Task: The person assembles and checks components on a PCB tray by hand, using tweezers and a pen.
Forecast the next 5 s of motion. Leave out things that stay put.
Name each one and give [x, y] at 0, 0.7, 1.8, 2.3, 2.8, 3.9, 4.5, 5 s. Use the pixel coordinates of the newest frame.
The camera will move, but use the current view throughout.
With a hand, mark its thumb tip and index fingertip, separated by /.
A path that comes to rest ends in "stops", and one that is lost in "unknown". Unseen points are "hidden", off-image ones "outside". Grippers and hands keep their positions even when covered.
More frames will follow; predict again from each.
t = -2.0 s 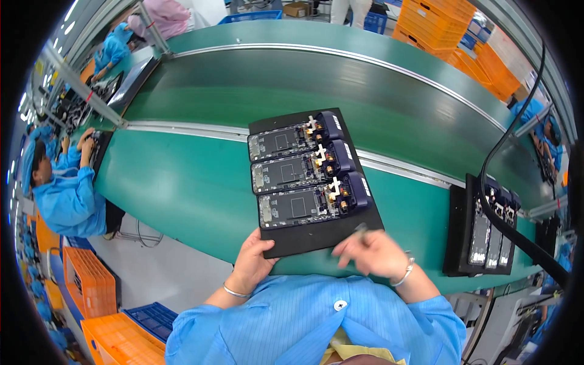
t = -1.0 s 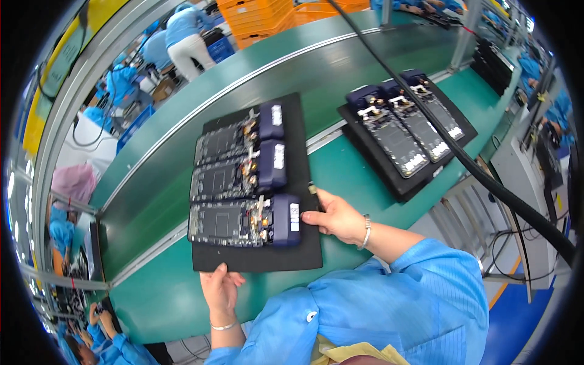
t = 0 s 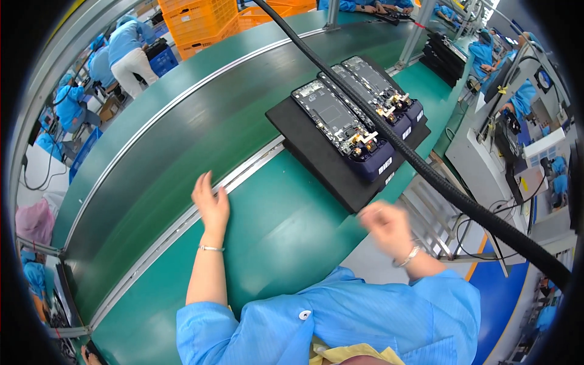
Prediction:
black foam tray with three purple PCB devices: [349, 126] [356, 122] [418, 79] [423, 78] [423, 78] hidden hidden hidden
black foam tray with three purple PCB devices: [388, 166] [368, 153] [416, 102] [413, 98] [413, 98] hidden hidden hidden
black tweezers: [354, 169] [303, 175] hidden [317, 158] [292, 155] [279, 127] [271, 130] [276, 126]
left hand: [219, 188]/[207, 171] [214, 203]/[204, 188] [214, 204]/[209, 192] [218, 193]/[213, 184] outside outside outside outside/[162, 362]
right hand: [362, 216]/[361, 214] [317, 178]/[306, 168] [385, 112]/[383, 111] [324, 155]/[324, 151] [295, 159]/[296, 153] [282, 129]/[283, 116] [275, 132]/[276, 124] [280, 129]/[282, 119]

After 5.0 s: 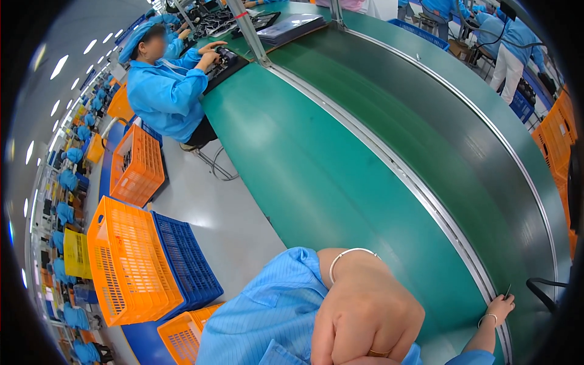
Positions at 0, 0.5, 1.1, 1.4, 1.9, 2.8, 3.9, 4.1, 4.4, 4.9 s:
black foam tray with three purple PCB devices: [224, 66] [224, 66] [224, 66] [224, 66] [224, 66] [224, 66] [285, 135] stops
black tweezers: [507, 291] [507, 291] [506, 291] [505, 293] [506, 293] [505, 287] [420, 272] stops
left hand: outside/[348, 339] outside/[350, 336] outside/[383, 325] outside/[392, 339] outside/[393, 353] [436, 335]/[447, 315] [276, 191]/[261, 183] stops
right hand: [505, 298]/[510, 296] [504, 297]/[511, 293] [504, 298]/[509, 296] [503, 297]/[508, 297] [504, 297]/[508, 297] [503, 292]/[509, 291] [419, 275]/[422, 269] stops

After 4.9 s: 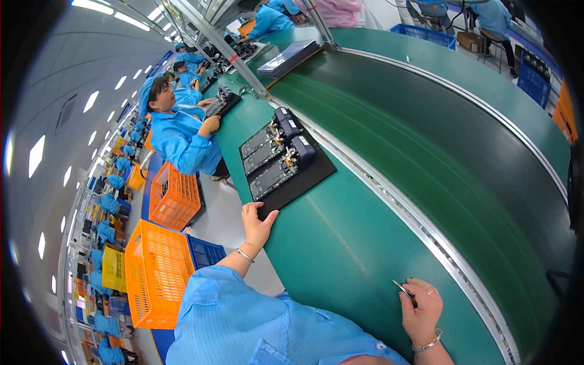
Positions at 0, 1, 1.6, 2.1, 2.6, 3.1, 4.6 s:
black foam tray with three purple PCB devices: [284, 162] [282, 162] [282, 163] [284, 162] [281, 161] [282, 162] [374, 264]
black tweezers: [405, 291] hidden [404, 292] [404, 291] [404, 291] [405, 291] [475, 276]
left hand: [276, 213]/[262, 205] [275, 214]/[261, 206] [274, 214]/[261, 206] [276, 214]/[261, 204] [274, 214]/[260, 205] [275, 214]/[261, 204] [399, 275]/[413, 265]

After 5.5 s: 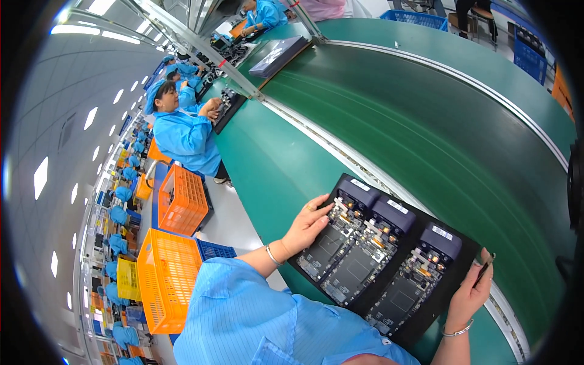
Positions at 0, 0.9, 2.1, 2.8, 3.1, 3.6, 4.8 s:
black foam tray with three purple PCB devices: [381, 260] [393, 272] [397, 277] [417, 274] [421, 280] stops
black tweezers: [484, 269] [494, 248] [495, 251] [506, 255] [515, 265] [514, 268] [521, 310]
left hand: [327, 220]/[333, 207] [346, 236]/[353, 220] [347, 236]/[354, 222] [368, 245]/[374, 237] [372, 249]/[377, 240] [370, 252]/[375, 242] [383, 248]/[388, 239]
right hand: [478, 266]/[482, 256] [491, 247]/[493, 254] [493, 249]/[494, 260] [503, 254]/[504, 258] [510, 263]/[511, 264] [510, 266]/[511, 268] [526, 305]/[527, 293]

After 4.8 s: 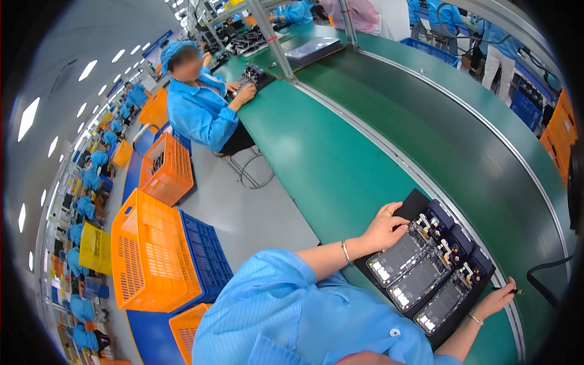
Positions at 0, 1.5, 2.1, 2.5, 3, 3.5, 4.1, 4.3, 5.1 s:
black tweezers: [507, 290] [469, 313] [470, 311] [472, 311] [470, 313] [469, 314] [467, 313] [472, 315] [453, 294]
left hand: [405, 229]/[407, 222] [454, 284]/[462, 284] [456, 285]/[463, 283] [458, 283]/[462, 283] [455, 279]/[460, 282] [455, 281]/[461, 282] [455, 278]/[460, 284] [458, 280]/[464, 282] [434, 265]/[443, 265]
right hand: [512, 284]/[511, 278] [466, 295]/[467, 299] [466, 293]/[467, 298] [468, 292]/[468, 297] [467, 294]/[468, 299] [466, 295]/[467, 299] [466, 293]/[465, 298] [468, 296]/[467, 301] [449, 275]/[450, 282]

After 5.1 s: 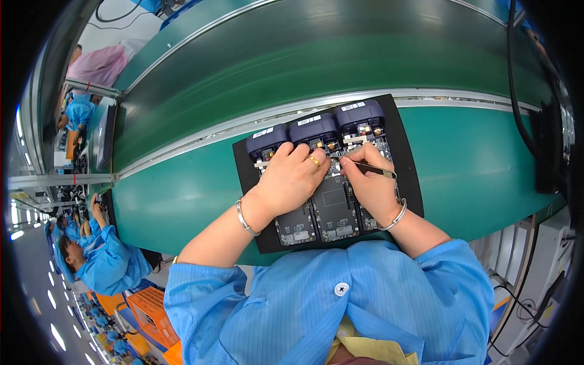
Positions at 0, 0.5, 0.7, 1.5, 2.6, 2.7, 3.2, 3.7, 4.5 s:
black tweezers: [369, 169] [367, 168] [366, 168] [367, 170] [324, 170] [324, 167] [320, 164] [321, 162] [324, 167]
left hand: [316, 174]/[325, 161] [315, 174]/[323, 160] [316, 174]/[325, 161] [311, 172]/[324, 162] [276, 181]/[283, 168] [277, 180]/[283, 167] [276, 181]/[283, 169] [278, 178]/[284, 169] [274, 180]/[284, 170]
right hand: [342, 160]/[351, 163] [340, 161]/[349, 165] [339, 160]/[349, 166] [342, 162]/[348, 166] [298, 170]/[307, 171] [297, 168]/[307, 168] stops

